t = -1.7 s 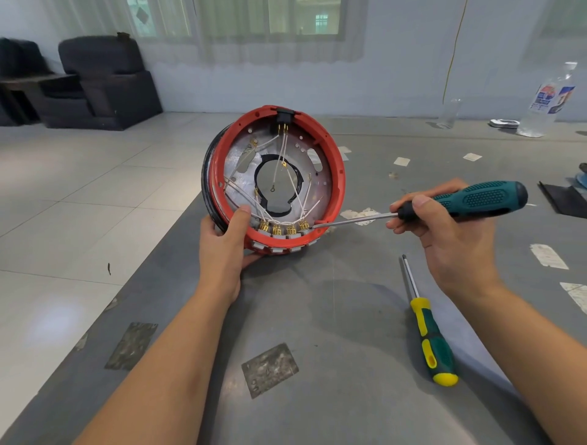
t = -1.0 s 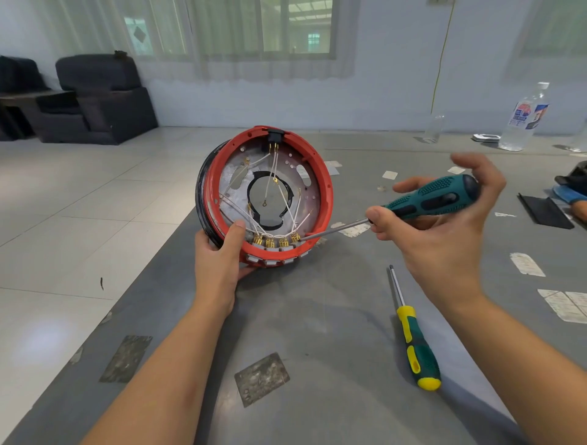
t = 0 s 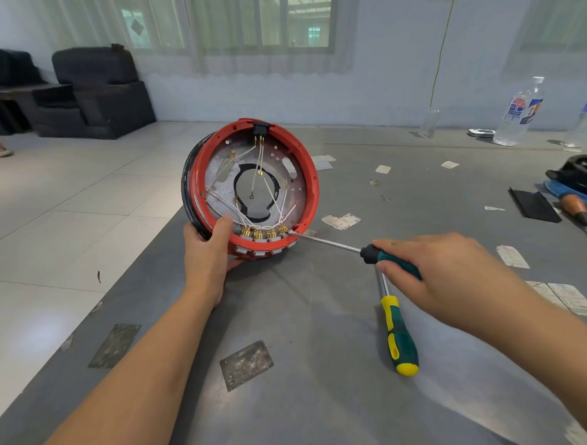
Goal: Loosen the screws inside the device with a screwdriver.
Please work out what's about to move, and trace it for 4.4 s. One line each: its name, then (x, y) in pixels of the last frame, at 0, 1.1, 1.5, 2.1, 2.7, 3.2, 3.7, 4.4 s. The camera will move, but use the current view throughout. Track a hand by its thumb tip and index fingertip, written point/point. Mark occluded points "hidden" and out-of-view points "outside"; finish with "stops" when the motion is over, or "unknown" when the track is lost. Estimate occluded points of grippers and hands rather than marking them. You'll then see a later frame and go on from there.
teal and black screwdriver: (376, 256) (364, 283) (366, 274) (371, 267) (375, 254) (373, 268) (369, 279) (375, 262)
left hand: (228, 216)/(213, 216) (228, 220)/(212, 216) (227, 214)/(210, 215) (241, 211)/(206, 210) (239, 213)/(200, 205) (238, 220)/(204, 207) (236, 220)/(201, 208) (243, 221)/(215, 215)
right hand: (384, 261)/(369, 248) (367, 300)/(365, 276) (371, 287)/(363, 260) (374, 279)/(363, 254) (385, 259)/(372, 253) (380, 280)/(372, 257) (375, 295)/(370, 269) (384, 271)/(374, 250)

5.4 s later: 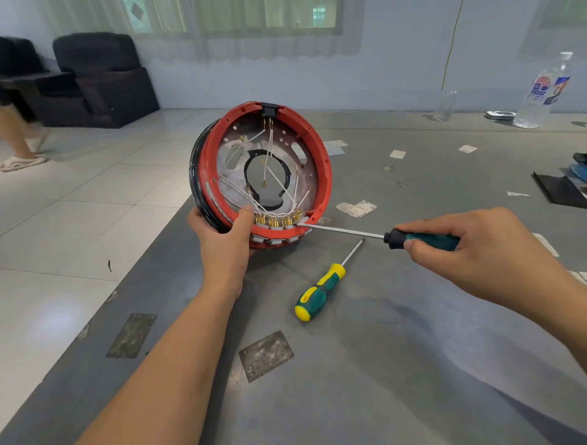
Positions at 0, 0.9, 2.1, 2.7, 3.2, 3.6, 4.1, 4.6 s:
teal and black screwdriver: (400, 239) (394, 252) (381, 272) (393, 268) (388, 269) (379, 288) (371, 294) (375, 287)
left hand: (250, 204)/(215, 201) (255, 215)/(218, 200) stops
right hand: (411, 244)/(393, 237) (403, 257)/(384, 244) (387, 281)/(375, 259) (402, 278)/(388, 257) (394, 277)/(383, 266) (384, 303)/(375, 281) (373, 308)/(363, 284) (379, 302)/(369, 275)

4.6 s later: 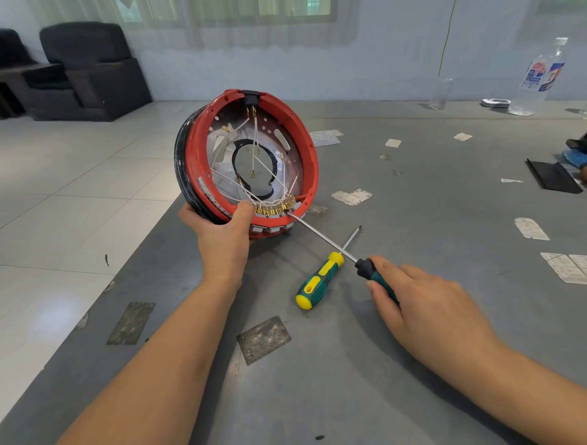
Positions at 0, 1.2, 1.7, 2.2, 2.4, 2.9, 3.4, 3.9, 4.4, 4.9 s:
round red and black device: (248, 163) (262, 165) (254, 164) (256, 161) (257, 160) (266, 159) (253, 158) (248, 158) stops
teal and black screwdriver: (370, 271) (372, 256) (384, 264) (380, 265) (382, 259) (385, 233) (374, 262) (364, 274) (368, 265) (367, 263)
left hand: (247, 201)/(210, 197) (257, 204)/(224, 202) (254, 202)/(217, 199) (257, 205)/(216, 195) (257, 204)/(215, 193) (265, 212)/(224, 191) (257, 210)/(220, 198) (256, 211)/(218, 201) stops
right hand: (373, 285)/(364, 260) (376, 263)/(364, 257) (391, 276)/(383, 255) (388, 276)/(375, 254) (390, 268)/(375, 249) (391, 227)/(377, 236) (380, 269)/(369, 247) (369, 285)/(358, 260) (373, 277)/(365, 250) (372, 273)/(364, 250)

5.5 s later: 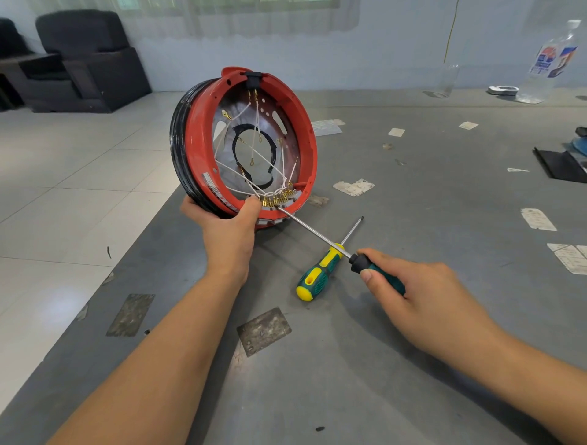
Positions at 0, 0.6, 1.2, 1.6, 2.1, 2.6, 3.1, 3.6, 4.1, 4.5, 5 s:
round red and black device: (244, 148) (242, 148) (243, 148) (245, 148) (245, 148) (242, 148) (239, 149) (244, 150) (243, 151) (243, 151) (272, 147)
teal and black screwdriver: (364, 265) (363, 263) (368, 256) (372, 252) (372, 254) (361, 266) (365, 257) stops
left hand: (255, 198)/(212, 189) (255, 198)/(211, 189) (254, 198)/(210, 189) (255, 197)/(213, 188) (256, 196)/(210, 187) (254, 199)/(211, 190) (253, 197)/(209, 191) (253, 197)/(214, 194) (253, 196)/(213, 193) (253, 196)/(212, 193) (267, 203)/(228, 192)
right hand: (369, 275)/(359, 252) (369, 274)/(363, 248) (371, 266)/(361, 241) (377, 262)/(367, 239) (377, 261)/(367, 240) (364, 276)/(352, 257) (370, 267)/(361, 243) (371, 265)/(361, 247) (373, 265)/(364, 247) (372, 267)/(363, 247) (362, 268)/(356, 245)

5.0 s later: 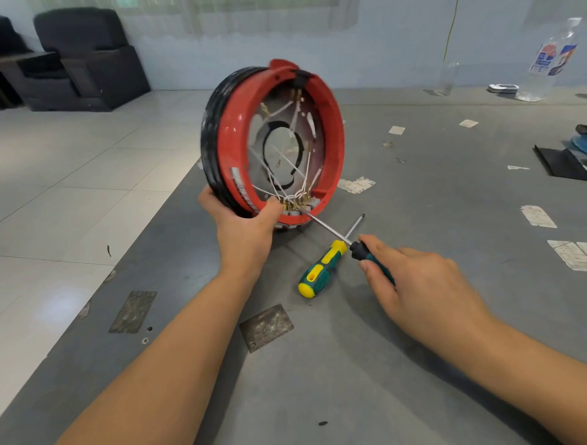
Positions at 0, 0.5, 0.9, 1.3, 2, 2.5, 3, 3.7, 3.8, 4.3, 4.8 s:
round red and black device: (273, 144) (249, 148) (247, 145) (253, 144) (252, 144) (248, 144) (240, 143) stops
teal and black screwdriver: (364, 253) (375, 249) (369, 256) (372, 255) (376, 246) (365, 265) (351, 273) (361, 261) (360, 260) (362, 261) (352, 275)
left hand: (269, 201)/(230, 190) (258, 190)/(218, 190) (259, 187)/(215, 186) (259, 196)/(217, 187) (261, 195)/(223, 189) (256, 201)/(221, 194) (256, 193)/(216, 193) (255, 188)/(214, 190) (256, 188)/(213, 190) (259, 191)/(214, 189) (258, 191)/(217, 193)
right hand: (364, 265)/(358, 241) (380, 255)/(373, 235) (374, 264)/(362, 244) (376, 264)/(366, 232) (380, 249)/(360, 240) (366, 274)/(350, 254) (347, 278)/(336, 249) (363, 269)/(350, 248) (365, 267)/(354, 242) (365, 269)/(348, 246) (348, 281)/(358, 294)

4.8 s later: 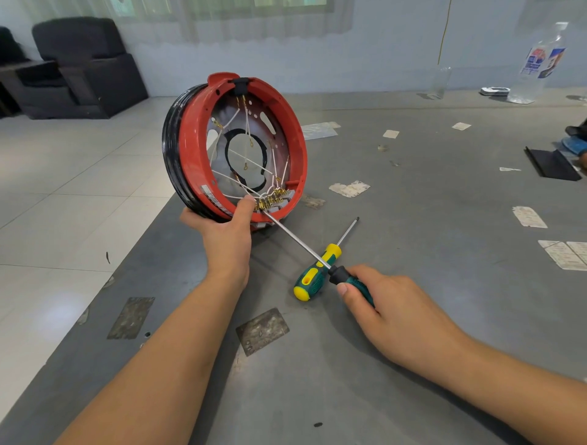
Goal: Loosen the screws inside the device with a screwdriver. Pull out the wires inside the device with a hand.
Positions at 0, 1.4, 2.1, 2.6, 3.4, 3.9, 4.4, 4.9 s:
round red and black device: (236, 150) (240, 175) (239, 210) (270, 225) (303, 254) (304, 279) stops
teal and black screwdriver: (344, 278) (415, 258) (402, 268) stops
yellow and green screwdriver: (327, 259) (327, 259) (325, 267) (422, 233) (423, 247) hidden hidden hidden
left hand: (253, 196)/(213, 199) (213, 194)/(202, 206) (202, 218)/(212, 231) (228, 217)/(212, 225) (241, 233)/(235, 264) (251, 216)/(259, 247) (243, 233)/(253, 210) (243, 234)/(253, 209)
right hand: (341, 284)/(352, 297) (405, 254)/(423, 259) (317, 255)/(321, 265) (411, 230)/(403, 232) (411, 235)/(413, 239) (280, 230)/(277, 232) (245, 269)/(251, 270) (246, 269)/(254, 271)

